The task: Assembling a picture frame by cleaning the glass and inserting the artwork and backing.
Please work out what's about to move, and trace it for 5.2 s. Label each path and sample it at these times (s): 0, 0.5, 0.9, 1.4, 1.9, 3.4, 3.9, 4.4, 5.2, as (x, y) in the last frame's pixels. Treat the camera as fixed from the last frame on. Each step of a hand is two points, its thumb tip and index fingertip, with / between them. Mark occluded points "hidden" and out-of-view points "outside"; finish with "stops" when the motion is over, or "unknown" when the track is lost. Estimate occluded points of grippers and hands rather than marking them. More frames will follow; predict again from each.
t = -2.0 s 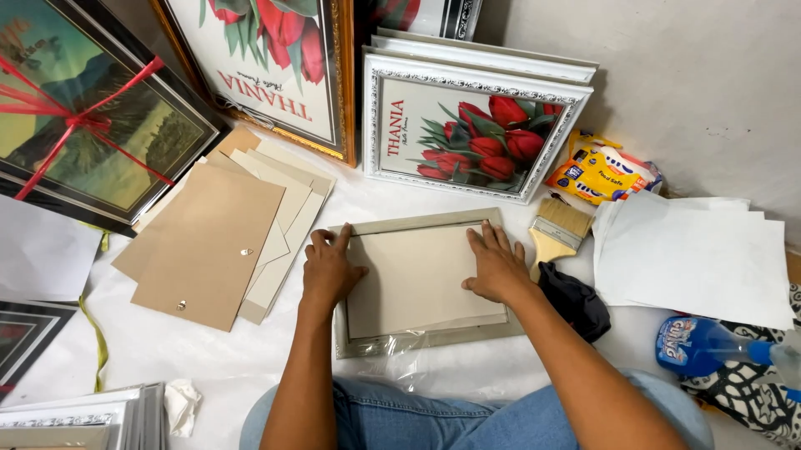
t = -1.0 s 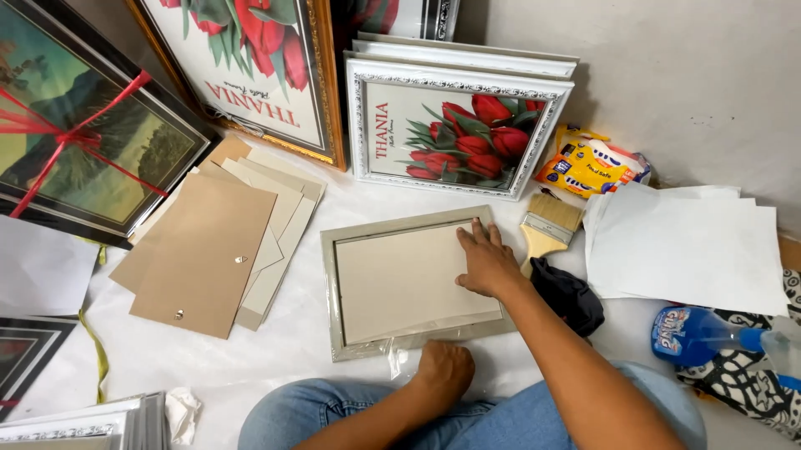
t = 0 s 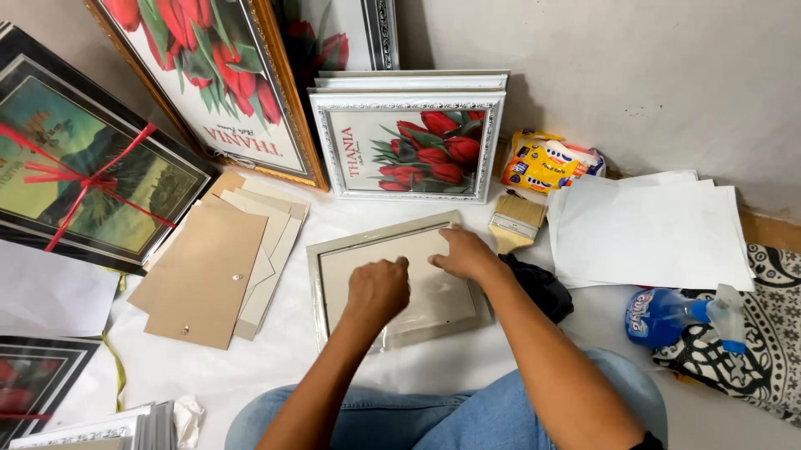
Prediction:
brown backing board with metal hangers: (206, 275) (206, 275) (206, 275) (206, 275) (202, 272) (415, 249) (419, 298) (381, 292) (396, 304)
clear plastic film: (407, 300) (386, 280) (369, 274) (345, 279) (332, 297) (332, 297) hidden hidden hidden
left hand: (396, 284)/(398, 273) (374, 295)/(358, 285) (389, 298)/(358, 265) (384, 292)/(352, 261) (217, 279)/(186, 315) (318, 261)/(314, 257) (300, 249)/(293, 258) (304, 271)/(300, 273) (326, 292)/(317, 288)
right hand: (435, 257)/(443, 230) (407, 295)/(415, 299) (419, 284)/(421, 256) (419, 282)/(425, 243) (421, 279)/(424, 244) (463, 199)/(477, 186) (456, 232)/(463, 219) (432, 260)/(445, 241) (432, 278)/(447, 238)

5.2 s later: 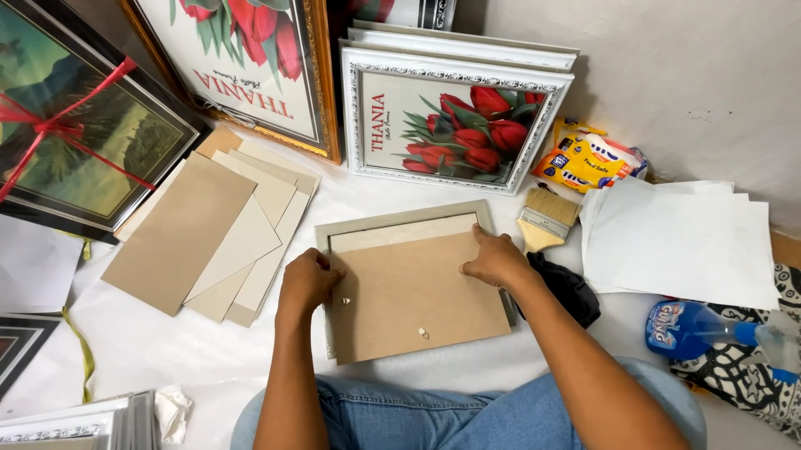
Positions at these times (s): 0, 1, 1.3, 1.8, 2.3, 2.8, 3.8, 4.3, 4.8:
brown backing board with metal hangers: (417, 295) (417, 282) (417, 281) (416, 278) (415, 279) (418, 275) (418, 275) (417, 272) (423, 270)
left hand: (339, 274)/(327, 269) (333, 271)/(315, 279) (332, 266)/(316, 274) (333, 259)/(315, 270) (346, 248)/(338, 226) (366, 251)/(360, 224) (452, 322)/(444, 264) (454, 311)/(457, 273) (461, 310)/(457, 280)
right hand: (460, 272)/(475, 230) (462, 253)/(475, 223) (455, 257)/(475, 225) (466, 252)/(481, 224) (454, 252)/(468, 219) (449, 246)/(456, 217) (490, 246)/(496, 230) (494, 258)/(497, 227) (491, 253)/(497, 233)

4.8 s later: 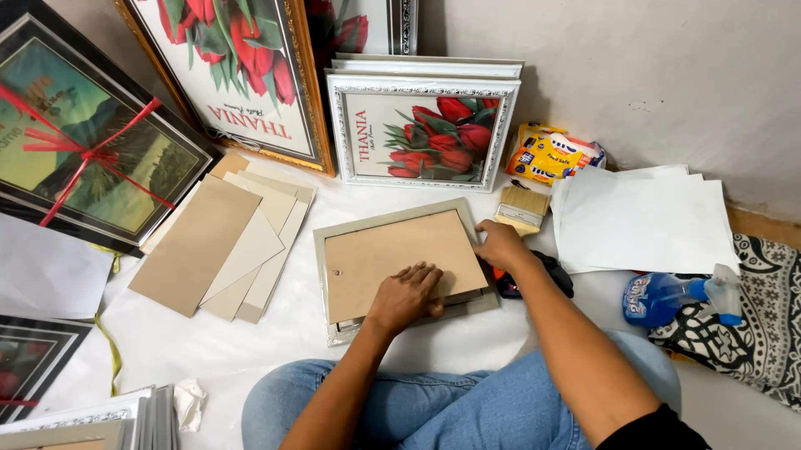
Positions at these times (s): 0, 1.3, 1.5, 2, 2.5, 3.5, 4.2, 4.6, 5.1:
left hand: (442, 301)/(437, 274) (436, 306)/(436, 283) (438, 310)/(433, 282) (336, 281)/(319, 293) (336, 285)/(320, 290) (404, 316)/(399, 313) (401, 314)/(373, 305) (409, 327)/(378, 277) (420, 326)/(415, 289)
right hand: (472, 250)/(478, 232) (472, 253)/(479, 233) (472, 252)/(480, 232) (470, 250)/(480, 236) (469, 250)/(480, 238) (429, 318)/(429, 315) (453, 313)/(465, 296) (478, 272)/(495, 260) (471, 259)/(488, 257)

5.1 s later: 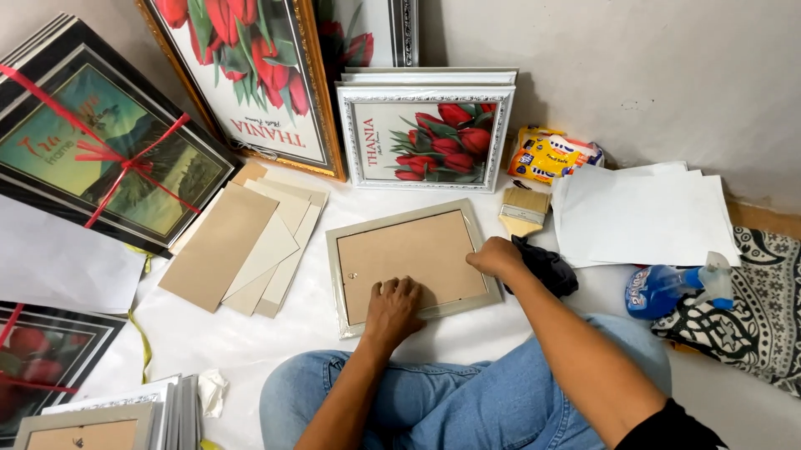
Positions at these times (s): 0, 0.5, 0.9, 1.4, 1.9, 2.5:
silver-white picture frame: (412, 266) (412, 259) (403, 249) (395, 224) (388, 221) (384, 248)
brown backing board with metal hangers: (412, 265) (411, 258) (402, 248) (406, 215) hidden hidden
left hand: (422, 323)/(416, 288) (420, 318)/(416, 274) (414, 283)/(407, 256) (405, 239)/(398, 219) (386, 232)/(396, 215) (345, 236)/(346, 238)
right hand: (470, 259)/(488, 257) (470, 241)/(484, 242) (491, 215)/(489, 216) (490, 252)/(518, 220) (496, 266)/(522, 230) (514, 259)/(525, 240)

